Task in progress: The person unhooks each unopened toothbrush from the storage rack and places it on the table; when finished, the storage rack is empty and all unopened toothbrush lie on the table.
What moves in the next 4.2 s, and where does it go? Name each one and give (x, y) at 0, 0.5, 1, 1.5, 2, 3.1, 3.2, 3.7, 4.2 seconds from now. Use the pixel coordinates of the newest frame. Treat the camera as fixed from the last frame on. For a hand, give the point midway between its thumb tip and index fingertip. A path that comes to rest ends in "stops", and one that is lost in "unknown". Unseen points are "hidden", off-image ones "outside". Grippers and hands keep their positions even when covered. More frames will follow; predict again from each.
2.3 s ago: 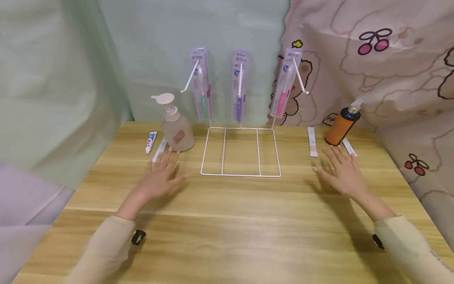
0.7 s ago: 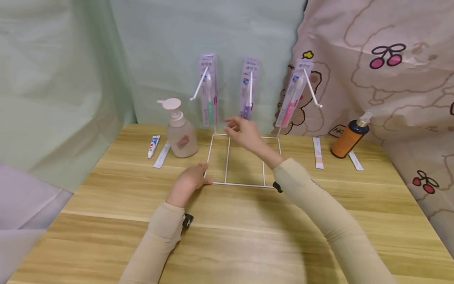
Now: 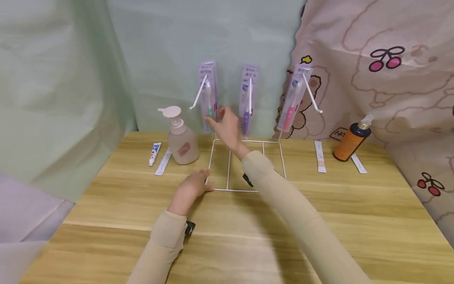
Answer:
packaged green toothbrush: (209, 98) (209, 98) (213, 102) (216, 116) (212, 130) (210, 163) (220, 173) (249, 218) (229, 237)
right hand: (203, 116) (200, 114) (213, 124) (219, 140) (217, 158) (216, 200) (222, 206) (238, 236) (219, 254)

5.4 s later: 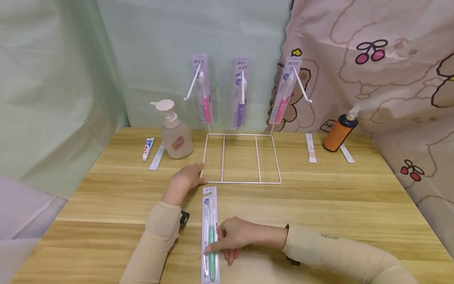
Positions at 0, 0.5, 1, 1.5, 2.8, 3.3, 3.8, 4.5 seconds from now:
packaged pink toothbrush: (204, 91) (204, 91) (204, 91) (204, 91) (209, 94) (213, 105) (213, 118) (209, 138)
right hand: (208, 251) (214, 195) (212, 146) (199, 116) (205, 120) (213, 130) (217, 144) (215, 159)

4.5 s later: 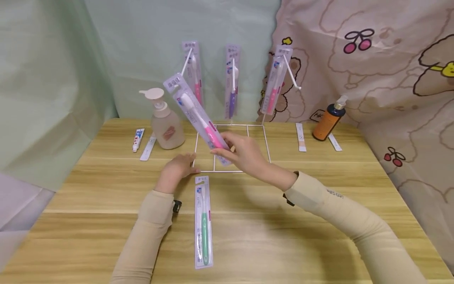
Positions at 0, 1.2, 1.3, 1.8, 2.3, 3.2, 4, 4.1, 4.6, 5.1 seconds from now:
packaged pink toothbrush: (198, 118) (237, 181) (242, 190) (239, 213) (230, 220) (224, 220) stops
right hand: (206, 148) (229, 198) (232, 205) (231, 227) (223, 231) (223, 233) (219, 199) (215, 181) (194, 120) (190, 96)

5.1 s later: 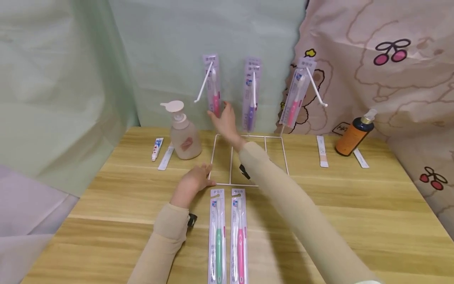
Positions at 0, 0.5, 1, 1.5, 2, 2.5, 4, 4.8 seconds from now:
packaged pink toothbrush: (214, 89) (214, 90) (215, 94) (216, 105) (221, 117) (215, 134) (288, 213) (270, 233)
right hand: (209, 106) (208, 110) (210, 120) (218, 135) (230, 147) (221, 165) (280, 233) (262, 254)

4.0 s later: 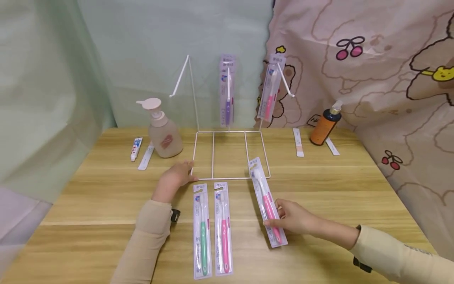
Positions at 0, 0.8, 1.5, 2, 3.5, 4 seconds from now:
packaged pink toothbrush: (267, 202) (252, 222) (245, 225) stops
right hand: (260, 220) (244, 242) (242, 250) (246, 224) (220, 111) (231, 116)

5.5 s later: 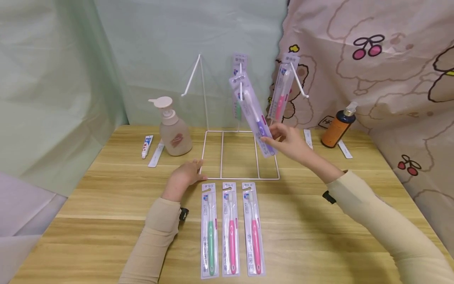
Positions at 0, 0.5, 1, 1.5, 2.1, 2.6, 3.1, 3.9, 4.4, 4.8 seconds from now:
packaged purple toothbrush: (254, 115) (254, 126) (255, 132) (271, 157) (280, 207) (281, 223) (282, 229) stops
right hand: (257, 138) (259, 149) (261, 159) (268, 184) (275, 223) (275, 234) (278, 238) (276, 239) (277, 239) (271, 204)

